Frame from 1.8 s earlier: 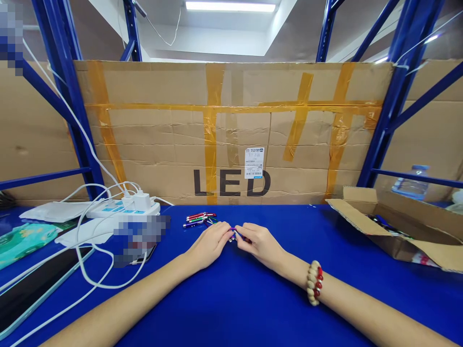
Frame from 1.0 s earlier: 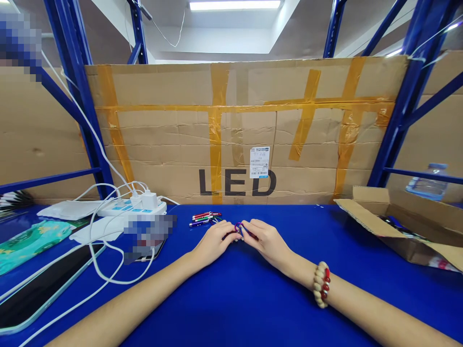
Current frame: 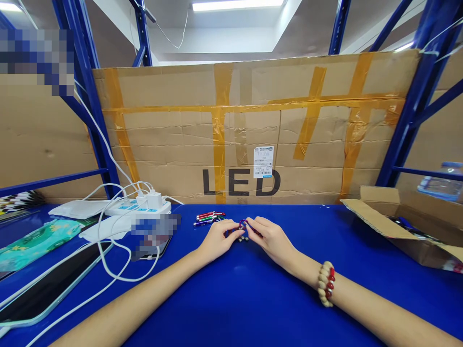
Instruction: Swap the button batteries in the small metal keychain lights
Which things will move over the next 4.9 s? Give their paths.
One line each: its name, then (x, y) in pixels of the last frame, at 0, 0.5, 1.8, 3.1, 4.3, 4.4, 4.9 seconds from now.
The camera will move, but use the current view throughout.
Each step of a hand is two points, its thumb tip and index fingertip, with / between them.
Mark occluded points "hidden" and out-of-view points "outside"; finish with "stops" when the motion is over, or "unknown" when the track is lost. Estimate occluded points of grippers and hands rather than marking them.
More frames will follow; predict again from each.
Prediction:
left hand: (245, 229)/(244, 238) (243, 227)/(241, 226) (245, 230)/(240, 240) (242, 228)/(243, 229) (245, 231)/(244, 241) stops

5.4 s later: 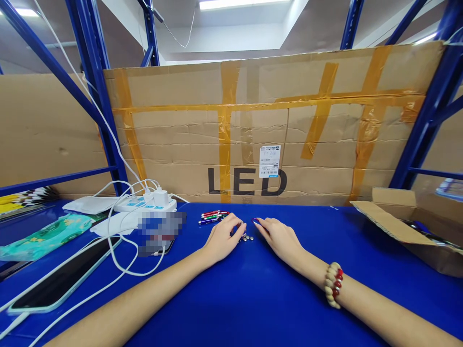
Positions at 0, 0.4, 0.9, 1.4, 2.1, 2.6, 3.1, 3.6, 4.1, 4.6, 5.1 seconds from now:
blue metal keychain light: (208, 222) (208, 222) (208, 222) (208, 222) (208, 222) (219, 222) (230, 223) (241, 223) (249, 228) (240, 223) (241, 225)
blue end cap with key clasp: (255, 221) hidden hidden hidden hidden (262, 232) (262, 232) (262, 232) (262, 232) hidden hidden
left hand: (245, 224)/(244, 233) (246, 231)/(247, 230) (247, 228)/(250, 237) (248, 230)/(251, 238) (224, 220)/(232, 220) (217, 222)/(219, 217) (219, 223)/(218, 219) (239, 223)/(243, 220) (245, 230)/(250, 228) (244, 226)/(242, 223) (240, 223)/(240, 224)
right hand: (257, 224)/(256, 224) (254, 227)/(248, 223) (252, 228)/(246, 228) (250, 228)/(250, 230) (260, 229)/(258, 231) (258, 228)/(256, 231) (258, 229)/(255, 232) (247, 234)/(245, 223) (252, 234)/(248, 229) (250, 229)/(246, 222) (251, 230)/(244, 219)

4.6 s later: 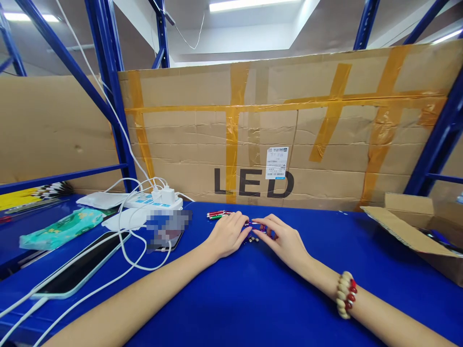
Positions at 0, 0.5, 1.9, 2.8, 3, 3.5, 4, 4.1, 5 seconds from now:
left hand: (251, 226)/(248, 224) (246, 224)/(246, 225) (251, 230)/(253, 224) (254, 234)/(252, 231) (252, 232)/(252, 228) (247, 229)/(255, 224) (249, 230)/(252, 221) (248, 229)/(249, 224) (249, 228)/(246, 235)

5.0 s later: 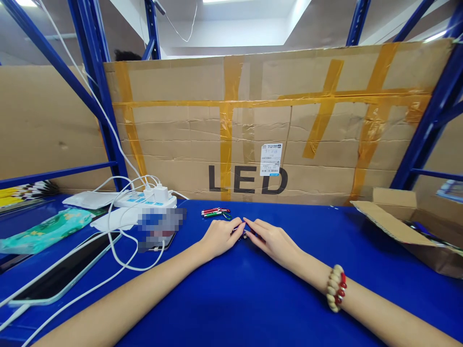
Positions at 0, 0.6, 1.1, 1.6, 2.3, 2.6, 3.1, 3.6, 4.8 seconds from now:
blue metal keychain light: (241, 228) (246, 229) (243, 225) (244, 228) (241, 224) (242, 225) (247, 226) (246, 226) (251, 227)
blue end cap with key clasp: hidden (249, 230) (252, 219) (252, 218) (258, 223) stops
left hand: (243, 225)/(240, 231) (246, 229)/(243, 234) (245, 228)/(246, 225) (248, 233)/(247, 230) (244, 226)/(243, 223) (245, 228)/(243, 224) (248, 230)/(245, 227) (247, 230)/(242, 230) (251, 233)/(253, 228)
right hand: (249, 233)/(241, 222) (250, 231)/(245, 232) (256, 221)/(248, 219) (257, 220)/(246, 215) (262, 222)/(255, 217) (263, 224)/(257, 219) (252, 221)/(250, 223) (252, 222)/(249, 226) (248, 236)/(245, 235)

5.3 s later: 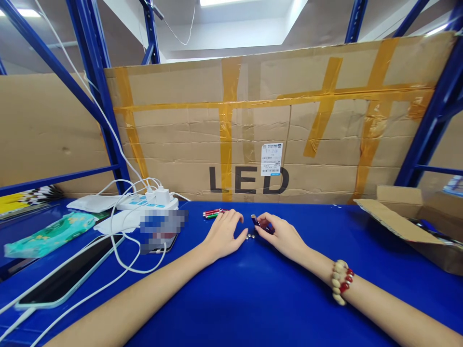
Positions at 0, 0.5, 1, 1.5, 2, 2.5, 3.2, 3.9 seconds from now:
blue metal keychain light: (255, 222) (259, 229) (253, 225) (247, 231) (253, 214) (264, 220) (266, 213) (269, 210)
left hand: (246, 228)/(244, 225) (242, 235)/(238, 236) (241, 234)/(238, 233) (240, 235)/(238, 234) (241, 234)/(239, 233) (241, 225)/(242, 227) (240, 213)/(247, 212) (240, 213)/(243, 215)
right hand: (257, 228)/(256, 225) (264, 230)/(258, 229) (261, 224)/(254, 224) (259, 222)/(253, 223) (259, 221)/(256, 223) (260, 219)/(258, 221) (269, 209)/(264, 211) (274, 205)/(270, 209)

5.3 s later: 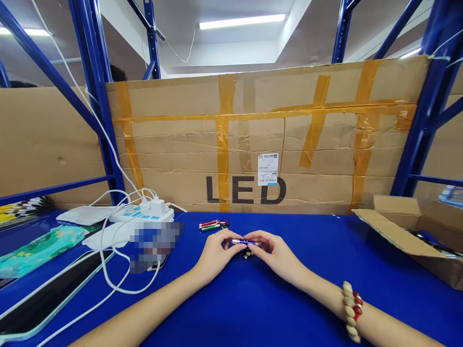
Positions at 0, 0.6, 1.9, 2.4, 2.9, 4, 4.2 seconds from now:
green metal keychain light: (210, 228) (210, 228) (210, 228) (210, 228) (216, 235) (242, 240) (242, 239)
left hand: (246, 243)/(245, 243) (226, 234)/(233, 229) (238, 248)/(242, 244) (212, 235)/(213, 234) (216, 236)/(219, 232) (238, 240)/(244, 236) (237, 242)/(248, 233)
right hand: (248, 244)/(242, 239) (259, 232)/(254, 232) (258, 237)/(253, 238) (257, 238)/(252, 239) (255, 239)/(250, 239) (252, 241)/(247, 252) (247, 248)/(244, 250)

